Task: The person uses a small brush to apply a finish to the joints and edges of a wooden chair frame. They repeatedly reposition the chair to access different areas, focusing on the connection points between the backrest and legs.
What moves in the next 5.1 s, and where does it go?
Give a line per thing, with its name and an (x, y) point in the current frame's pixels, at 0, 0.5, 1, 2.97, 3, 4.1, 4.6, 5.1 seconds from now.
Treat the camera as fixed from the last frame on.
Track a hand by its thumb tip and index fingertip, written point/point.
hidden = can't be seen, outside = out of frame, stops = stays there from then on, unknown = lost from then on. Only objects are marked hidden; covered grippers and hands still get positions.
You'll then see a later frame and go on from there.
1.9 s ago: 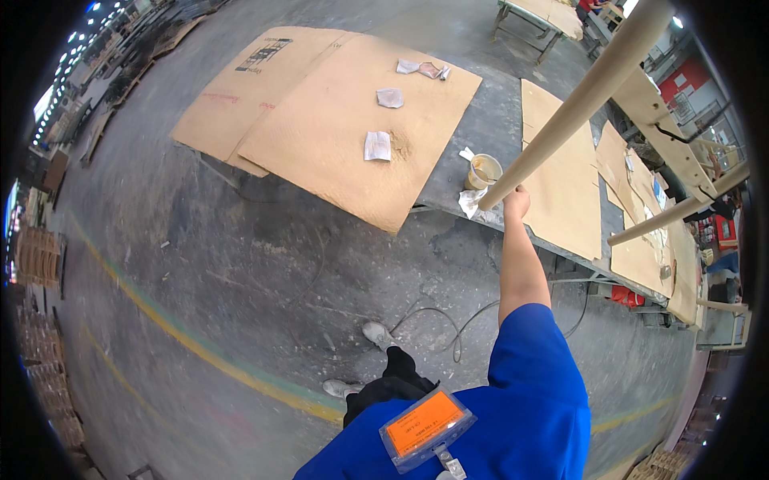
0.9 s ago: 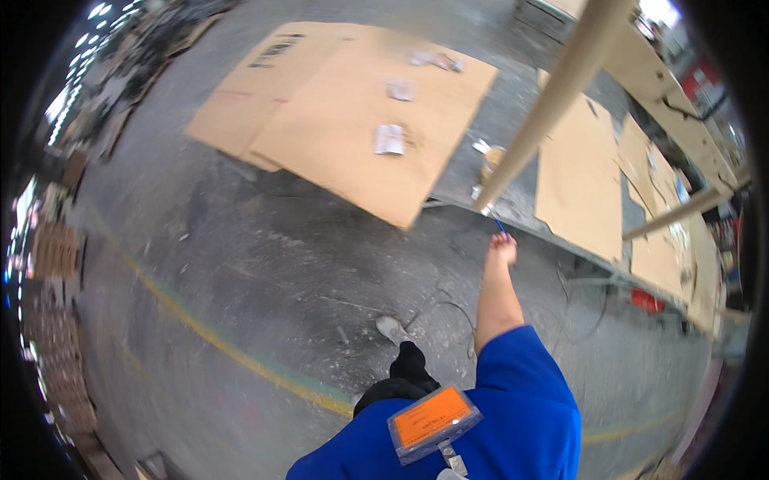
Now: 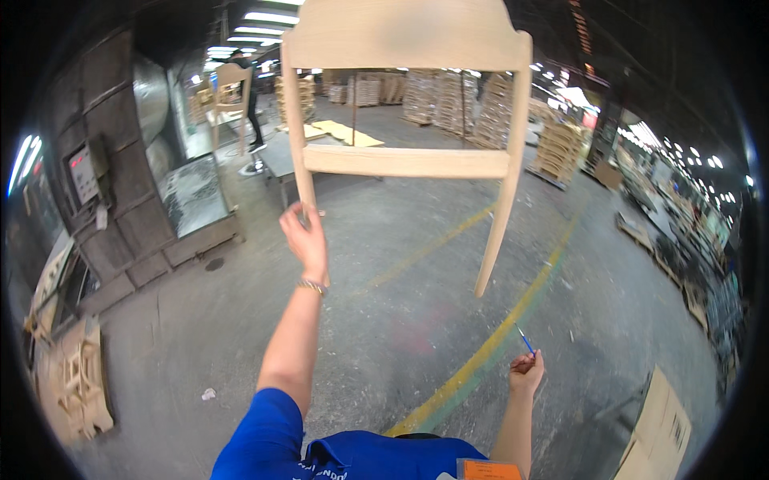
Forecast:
small blue paintbrush: (527, 344) (481, 234) (472, 170) (294, 18) stops
wooden chair back frame: (406, 66) (346, 65) (339, 58) (304, 56) (304, 57) (295, 55) stops
left hand: (316, 208)/(304, 208) (252, 184)/(242, 192) (253, 204)/(247, 198) (278, 170)/(268, 164) (278, 170)/(268, 164) (273, 164)/(262, 169) (272, 163)/(262, 159) (274, 161)/(263, 161)
right hand: (541, 353)/(535, 354) (504, 227)/(491, 230) (501, 167)/(488, 174) (308, 18)/(303, 13) stops

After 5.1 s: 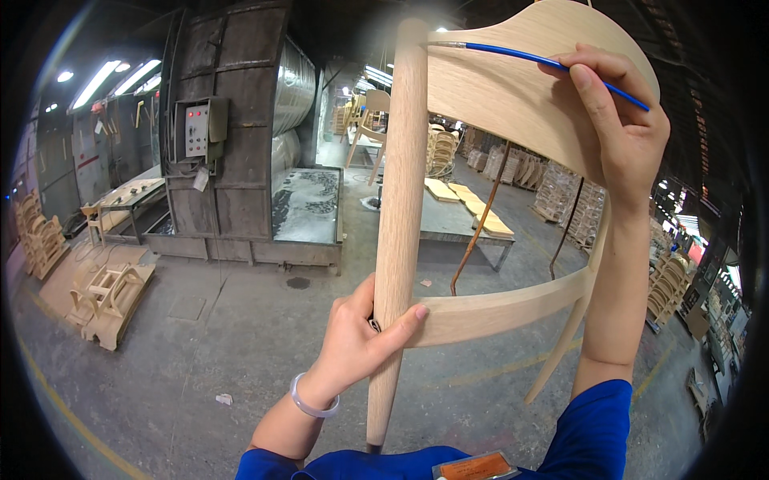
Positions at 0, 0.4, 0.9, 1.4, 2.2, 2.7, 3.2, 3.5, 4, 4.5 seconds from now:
small blue paintbrush: (543, 61) (538, 63) (525, 63) (497, 64) (478, 73) (475, 74) (474, 74) (473, 75) (472, 72) (467, 72)
wooden chair back frame: (511, 132) (508, 131) (494, 125) (471, 124) (452, 123) (449, 124) (448, 124) (446, 123) (441, 120) (440, 119)
left hand: (425, 311)/(405, 285) (427, 305)/(403, 285) (419, 292)/(399, 279) (411, 268)/(394, 258) (411, 249)/(393, 241) (413, 246)/(395, 237) (413, 244)/(395, 237) (412, 242)/(395, 235) (409, 238)/(393, 233) (409, 234)/(392, 229)
right hand: (579, 74)/(566, 60) (572, 76)/(563, 64) (556, 72)/(547, 62) (523, 72)/(515, 61) (504, 80)/(498, 70) (499, 80)/(493, 71) (498, 80)/(492, 71) (499, 81)/(495, 72) (499, 79)/(494, 69) (491, 79)/(487, 68)

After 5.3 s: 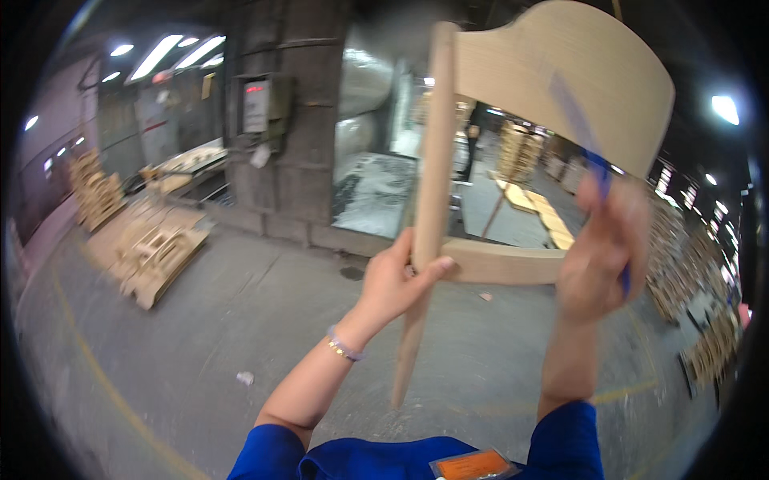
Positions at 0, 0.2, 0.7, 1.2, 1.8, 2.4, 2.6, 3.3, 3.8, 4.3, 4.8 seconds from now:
small blue paintbrush: (597, 168) (400, 309) (238, 431) hidden hidden hidden hidden hidden hidden hidden hidden
wooden chair back frame: (541, 126) (503, 130) (503, 130) hidden hidden hidden hidden hidden hidden hidden hidden
left hand: (446, 264)/(427, 249) (370, 323)/(364, 317) outside unknown
right hand: (611, 254)/(607, 196) (445, 340)/(421, 321) (249, 414)/(247, 422) unknown

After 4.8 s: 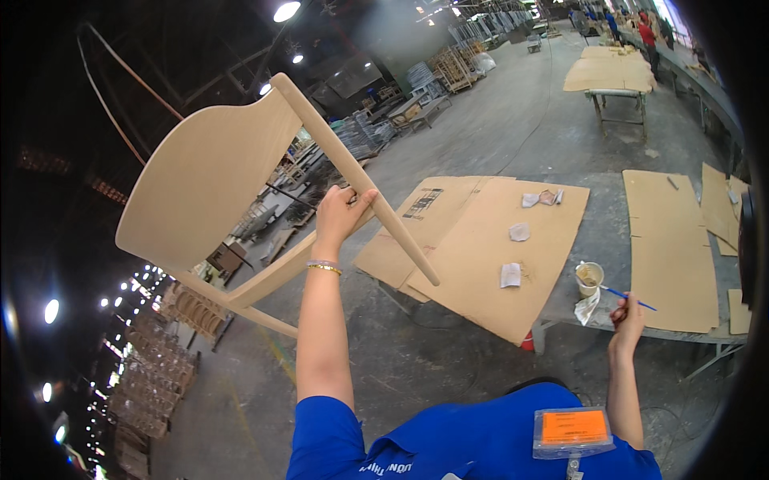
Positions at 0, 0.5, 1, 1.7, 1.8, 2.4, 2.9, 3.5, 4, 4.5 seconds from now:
small blue paintbrush: (624, 296) (604, 288) (516, 173) (311, 65) (305, 68) (277, 77) (262, 81) (244, 87) (224, 99) (212, 108)
wooden chair back frame: (234, 210) (217, 221) (213, 241) (201, 266) (200, 268) (199, 268) (197, 272) (192, 279) (188, 286) (183, 292)
left hand: (376, 193)/(361, 195) (358, 197)/(343, 202) (376, 236)/(354, 249) (376, 288)/(350, 299) (375, 290)/(349, 301) (375, 290)/(346, 300) (371, 291)/(340, 306) (364, 297)/(335, 309) (353, 303)/(333, 312) (347, 312)/(328, 319)
right hand: (632, 291)/(626, 293) (613, 283)/(605, 284) (528, 175)/(520, 171) (318, 55)/(303, 59) (313, 57)/(297, 62) (288, 62)/(269, 73) (268, 69)/(256, 75) (248, 73)/(240, 77) (228, 85)/(221, 90) (215, 93)/(209, 98)

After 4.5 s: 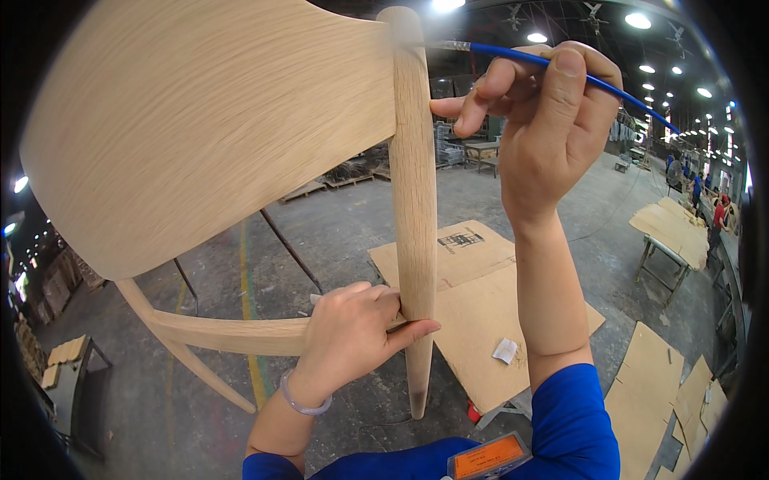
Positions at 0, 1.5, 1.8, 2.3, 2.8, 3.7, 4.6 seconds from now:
small blue paintbrush: (546, 62) (527, 37) (517, 35) (495, 31) (466, 27) (404, 22) (358, 37)
wooden chair back frame: (248, 190) (206, 200) (201, 202) (194, 203) (187, 205) (174, 206) (160, 216)
left hand: (438, 327)/(398, 318) (414, 345)/(366, 337) (407, 346)/(360, 339) (397, 346)/(350, 337) (387, 346)/(343, 333) (364, 330)/(318, 324) (348, 331)/(303, 327)
right hand: (577, 65)/(545, 51) (561, 37)/(517, 26) (551, 30)/(510, 20) (538, 30)/(494, 19) (504, 21)/(465, 13) (430, 15)/(400, 13) (386, 21)/(348, 36)

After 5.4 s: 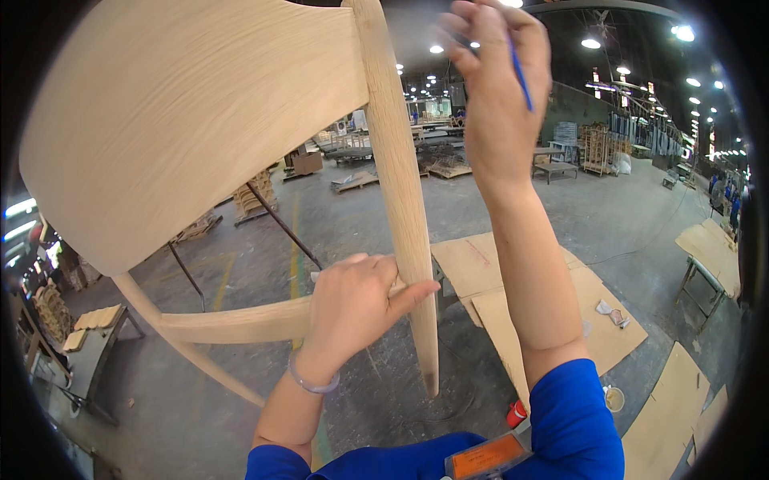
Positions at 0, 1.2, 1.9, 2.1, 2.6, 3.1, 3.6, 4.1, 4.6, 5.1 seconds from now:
small blue paintbrush: (517, 66) (445, 342) (463, 379) (431, 385) (125, 376) hidden hidden (26, 297) (27, 294) hidden
wooden chair back frame: (231, 170) (165, 212) (132, 241) (106, 254) (74, 285) (65, 287) stops
left hand: (436, 289)/(387, 290) (333, 257)/(297, 279) (240, 275)/(224, 284) (99, 399)/(95, 408) (100, 408)/(96, 412) (101, 415)/(98, 424) (104, 410)/(97, 410) stops
right hand: (493, 4)/(479, 4) (435, 336)/(438, 341) (457, 380)/(453, 379) (421, 382)/(413, 381) (138, 375)/(121, 367) unknown

